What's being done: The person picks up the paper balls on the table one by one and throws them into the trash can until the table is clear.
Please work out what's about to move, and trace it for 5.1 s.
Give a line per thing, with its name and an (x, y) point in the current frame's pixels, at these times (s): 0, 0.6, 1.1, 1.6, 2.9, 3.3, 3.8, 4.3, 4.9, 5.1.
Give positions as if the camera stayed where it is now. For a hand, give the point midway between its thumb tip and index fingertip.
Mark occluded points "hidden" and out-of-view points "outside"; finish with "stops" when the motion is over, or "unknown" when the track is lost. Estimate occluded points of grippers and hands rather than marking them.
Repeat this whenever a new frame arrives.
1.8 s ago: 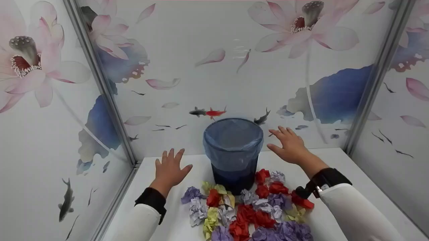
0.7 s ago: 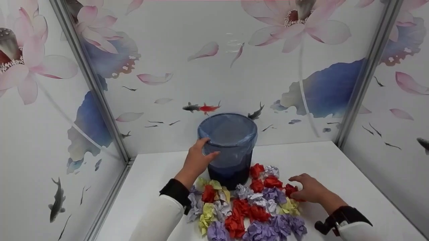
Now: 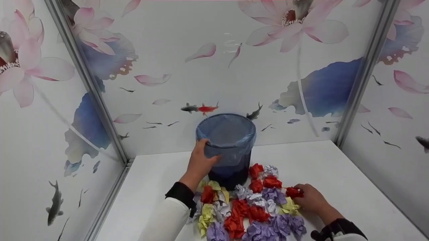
red paper ball: (294, 193) (296, 191) (298, 190) (302, 162) (231, 125) (226, 135) (223, 139) hidden hidden hidden
right hand: (296, 195) (299, 194) (301, 192) (304, 163) (237, 126) (233, 135) (232, 135) (247, 132) (279, 155) (281, 171)

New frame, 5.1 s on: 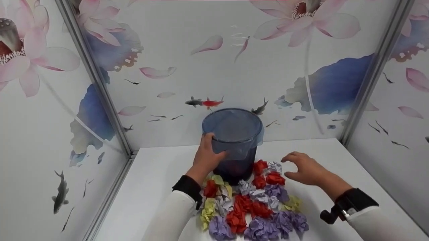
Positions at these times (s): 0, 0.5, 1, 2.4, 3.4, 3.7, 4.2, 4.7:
yellow paper ball: (293, 204) (293, 204) (290, 204) (302, 200) (302, 185) (302, 166) (289, 129) (257, 113)
right hand: (285, 168) (289, 193) (290, 205) (302, 197) (302, 184) (302, 165) (291, 130) (263, 118)

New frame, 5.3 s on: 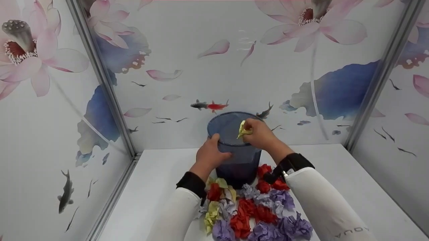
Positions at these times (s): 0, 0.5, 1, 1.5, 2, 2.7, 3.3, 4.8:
purple paper ball: (304, 228) (304, 228) (304, 228) (304, 228) (305, 226) (302, 226) (303, 223) (309, 192)
right hand: (248, 135) (249, 137) (278, 161) (295, 208) (298, 228) (299, 226) (302, 222) (311, 191)

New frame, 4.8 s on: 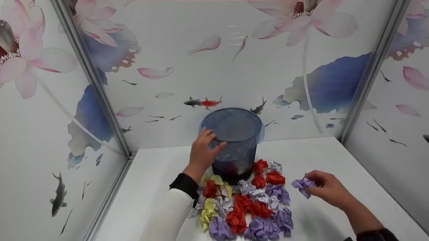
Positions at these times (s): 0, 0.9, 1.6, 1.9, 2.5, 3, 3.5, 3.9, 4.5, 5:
purple paper ball: (303, 185) (270, 116) (236, 126) (234, 131) hidden hidden hidden hidden hidden hidden
white paper ball: (274, 167) (274, 167) (274, 167) (274, 167) (274, 167) (274, 167) (274, 167) (271, 165) (272, 165) (280, 146)
right hand: (305, 184) (273, 117) (238, 128) (236, 131) (240, 129) (273, 124) (274, 153) (273, 166) (275, 163) (281, 144)

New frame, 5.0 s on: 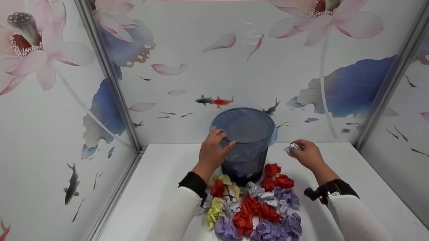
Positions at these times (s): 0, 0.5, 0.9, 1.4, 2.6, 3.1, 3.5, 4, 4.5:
white paper ball: (292, 149) (294, 120) (277, 107) (253, 112) hidden hidden hidden hidden hidden
right hand: (293, 147) (293, 118) (278, 107) (255, 112) (253, 118) (285, 127) (280, 149) (274, 168) (275, 175)

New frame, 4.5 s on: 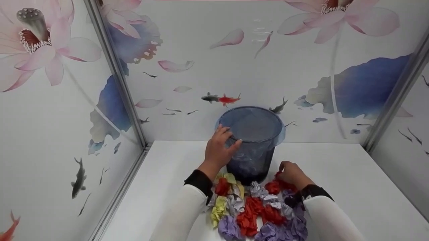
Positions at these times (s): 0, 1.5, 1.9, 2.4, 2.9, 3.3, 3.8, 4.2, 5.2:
red paper ball: (280, 175) (291, 142) (291, 123) (271, 117) (263, 126) (263, 128) hidden hidden hidden
right hand: (280, 175) (293, 138) (296, 120) (277, 113) (267, 123) (267, 125) (279, 126) (298, 143) (297, 183)

